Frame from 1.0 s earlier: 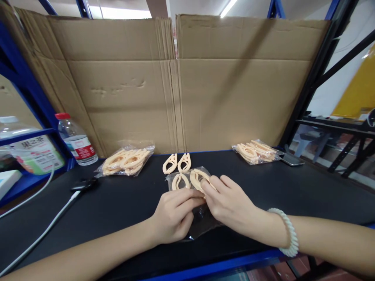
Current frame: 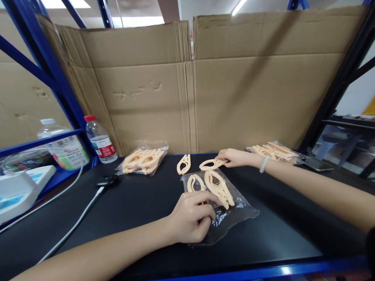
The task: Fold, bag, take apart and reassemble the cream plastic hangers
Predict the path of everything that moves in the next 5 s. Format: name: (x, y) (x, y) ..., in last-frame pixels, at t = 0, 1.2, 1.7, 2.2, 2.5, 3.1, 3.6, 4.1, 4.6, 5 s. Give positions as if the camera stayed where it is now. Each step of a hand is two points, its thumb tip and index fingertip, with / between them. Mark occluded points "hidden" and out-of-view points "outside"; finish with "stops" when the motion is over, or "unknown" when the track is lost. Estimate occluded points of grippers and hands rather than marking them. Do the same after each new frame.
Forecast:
cream folded hanger: (212, 164) (204, 184) hidden hidden hidden hidden hidden hidden hidden hidden
cream folded hanger: (184, 164) (184, 164) (186, 165) (190, 165) (221, 153) (229, 201) hidden hidden hidden hidden
clear plastic bag of hangers: (220, 203) (218, 196) (227, 207) (222, 203) (225, 206) (225, 206) (232, 203) (226, 203) (230, 226) (222, 217)
left hand: (207, 214)/(215, 223) (204, 202)/(222, 197) (208, 211)/(227, 213) (206, 213)/(225, 212) (206, 209)/(225, 210) (208, 204)/(222, 203) (199, 209)/(219, 209) (202, 226)/(205, 232) (187, 238)/(181, 253) (185, 238)/(194, 244)
right hand: (222, 164)/(216, 165) (210, 211)/(204, 206) (204, 159)/(192, 160) (200, 162)/(195, 164) (233, 149)/(229, 149) (249, 225)/(247, 234) (262, 190)/(242, 189) (247, 200)/(238, 198) (250, 214)/(252, 221) (241, 208)/(239, 208)

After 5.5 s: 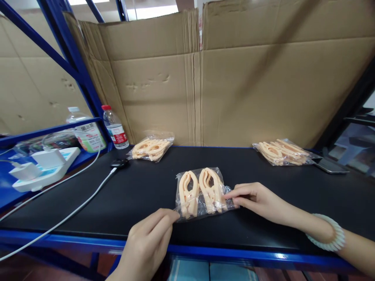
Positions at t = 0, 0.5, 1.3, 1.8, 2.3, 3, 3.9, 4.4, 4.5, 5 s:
clear plastic bag of hangers: (202, 193) (200, 193) (180, 181) (167, 172) (149, 137) (152, 140) stops
clear plastic hanger bag: (284, 151) (284, 151) (284, 151) (284, 151) (284, 151) (284, 151) (278, 144) (278, 143) (279, 143) (251, 133)
left hand: (168, 221)/(179, 220) (169, 220)/(184, 211) unknown

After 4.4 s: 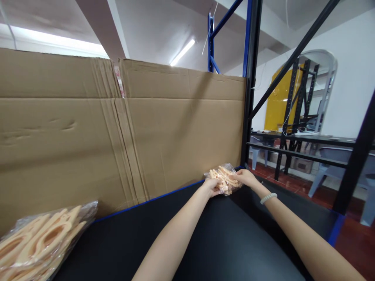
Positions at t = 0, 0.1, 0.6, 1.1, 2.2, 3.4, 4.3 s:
clear plastic hanger bag: (224, 179) (224, 179) (200, 183) (154, 227) (169, 238) (32, 235) (27, 241)
cream folding hanger body: hidden hidden hidden hidden hidden (196, 220) (187, 223)
left hand: (221, 174)/(222, 175) (222, 174)/(223, 176) (204, 188)/(196, 181) (124, 267)/(133, 252) (136, 228)/(135, 244) outside outside/(193, 276)
right hand: (231, 176)/(237, 180) (229, 175)/(236, 179) (211, 183)/(213, 181) (173, 217)/(167, 210) (196, 224)/(190, 220) (193, 214)/(190, 209) (187, 232)/(183, 216)

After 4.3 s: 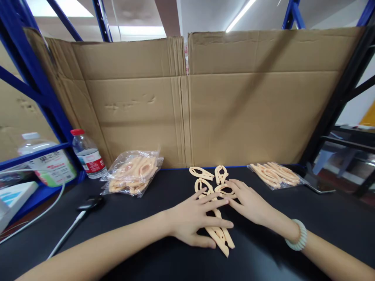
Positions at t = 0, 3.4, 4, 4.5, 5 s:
cream folded hanger: (204, 189) (182, 176) stops
cream folded hanger: (217, 229) (199, 177) stops
cream folding hanger body: (226, 190) (224, 181) (227, 181) (218, 192) (201, 188)
right hand: (227, 197)/(223, 184) (230, 188)/(223, 185) (233, 186)/(235, 183) (227, 192)/(223, 189) (224, 195)/(221, 198)

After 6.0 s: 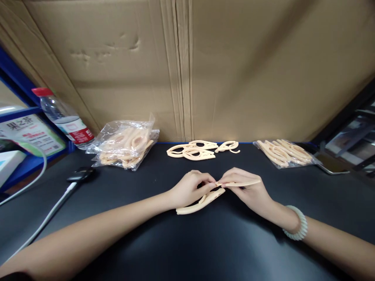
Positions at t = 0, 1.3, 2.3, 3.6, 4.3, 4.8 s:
cream folding hanger body: (201, 200) (194, 183) (196, 182) (198, 175) (198, 173) (198, 177)
cream hanger end piece: (240, 183) (242, 155) (231, 165) stops
cream hanger arm: hidden hidden hidden (230, 164) (242, 170) (240, 169)
left hand: (217, 185)/(219, 188) (209, 169)/(212, 174) (209, 169)/(209, 159) (216, 172)/(214, 173) (206, 165)/(206, 183) (205, 163)/(201, 182)
right hand: (225, 183)/(219, 185) (236, 165)/(229, 157) (218, 206)/(197, 205) (220, 187)/(216, 187) (225, 182)/(221, 187) (221, 189)/(222, 197)

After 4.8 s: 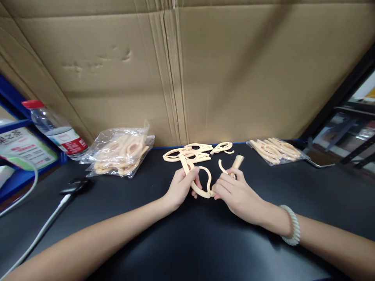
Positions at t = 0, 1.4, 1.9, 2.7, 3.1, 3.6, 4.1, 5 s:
cream folding hanger body: (194, 180) (195, 174) (196, 177) (198, 185) (202, 191) (196, 195) (185, 182) (196, 191)
cream hanger arm: (233, 169) (220, 169) stops
cream hanger end piece: hidden hidden hidden (231, 192) (234, 203) (225, 188) (230, 171) (225, 167)
left hand: (200, 166)/(197, 184) (201, 167)/(203, 170) (197, 170)/(200, 169) (205, 179)/(206, 171) (204, 184)/(206, 184) (207, 182)/(203, 191) (192, 158)/(194, 168) (194, 165)/(191, 171)
right hand: (217, 189)/(219, 197) (221, 191)/(207, 187) (219, 196)/(207, 177) (219, 175)/(217, 179) (217, 183)/(212, 193) (221, 187)/(224, 199) (238, 168)/(227, 174) (215, 203)/(212, 202)

